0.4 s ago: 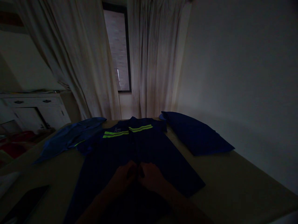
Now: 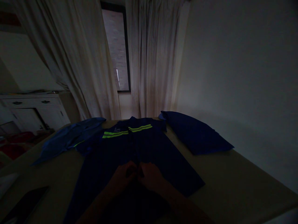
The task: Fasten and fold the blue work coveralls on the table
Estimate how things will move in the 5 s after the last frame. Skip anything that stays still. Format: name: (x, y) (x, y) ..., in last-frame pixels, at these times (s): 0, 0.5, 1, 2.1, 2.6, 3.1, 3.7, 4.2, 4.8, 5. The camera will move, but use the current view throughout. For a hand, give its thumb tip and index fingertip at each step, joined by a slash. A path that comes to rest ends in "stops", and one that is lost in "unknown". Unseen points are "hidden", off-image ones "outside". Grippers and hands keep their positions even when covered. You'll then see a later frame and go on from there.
right hand: (139, 176)/(140, 172) (138, 174)/(138, 172) (136, 171)/(137, 170) (134, 171)/(135, 171) (135, 170)/(136, 171) (136, 169)/(136, 170) (135, 168)/(138, 166) (136, 169)/(138, 167) (142, 168)/(141, 158) (141, 167)/(141, 161)

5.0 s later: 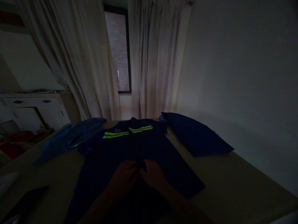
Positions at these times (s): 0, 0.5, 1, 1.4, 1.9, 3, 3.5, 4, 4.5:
navy work shirt with neon stripes: (133, 159) (133, 160) (133, 160) (133, 161) (134, 165) (134, 171) (134, 167) (132, 166) (132, 160)
left hand: (137, 174)/(140, 171) (135, 177)/(139, 167) (134, 177)/(138, 167) (134, 180)/(140, 173) (134, 187)/(142, 174) unknown
right hand: (141, 168)/(141, 162) (138, 174)/(137, 164) (136, 184)/(131, 166) (136, 189)/(129, 168) (134, 200)/(124, 177) (130, 203)/(126, 181) (130, 209)/(126, 180) (139, 164)/(137, 150) (154, 133)/(157, 130)

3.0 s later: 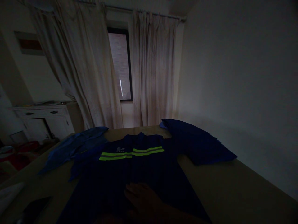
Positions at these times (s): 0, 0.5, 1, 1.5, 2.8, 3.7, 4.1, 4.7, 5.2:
navy work shirt with neon stripes: (132, 180) (133, 177) (132, 176) (132, 169) (130, 173) (131, 175) (132, 176) (135, 178) (135, 177)
right hand: (128, 215)/(124, 191) (128, 222)/(125, 191) (138, 173)/(136, 159) (154, 140)/(157, 137) (138, 147)/(135, 143) (124, 159)/(124, 151) stops

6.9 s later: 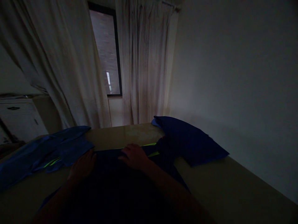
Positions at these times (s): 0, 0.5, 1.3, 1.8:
navy work shirt with neon stripes: (125, 184) (133, 179) (128, 183) (122, 185)
left hand: (91, 162)/(94, 154) (110, 153)/(115, 146) (161, 161)/(158, 152) (159, 161)/(158, 153)
right hand: (121, 157)/(125, 152) (174, 151)/(178, 149) (173, 149)/(172, 141) (168, 150)/(166, 147)

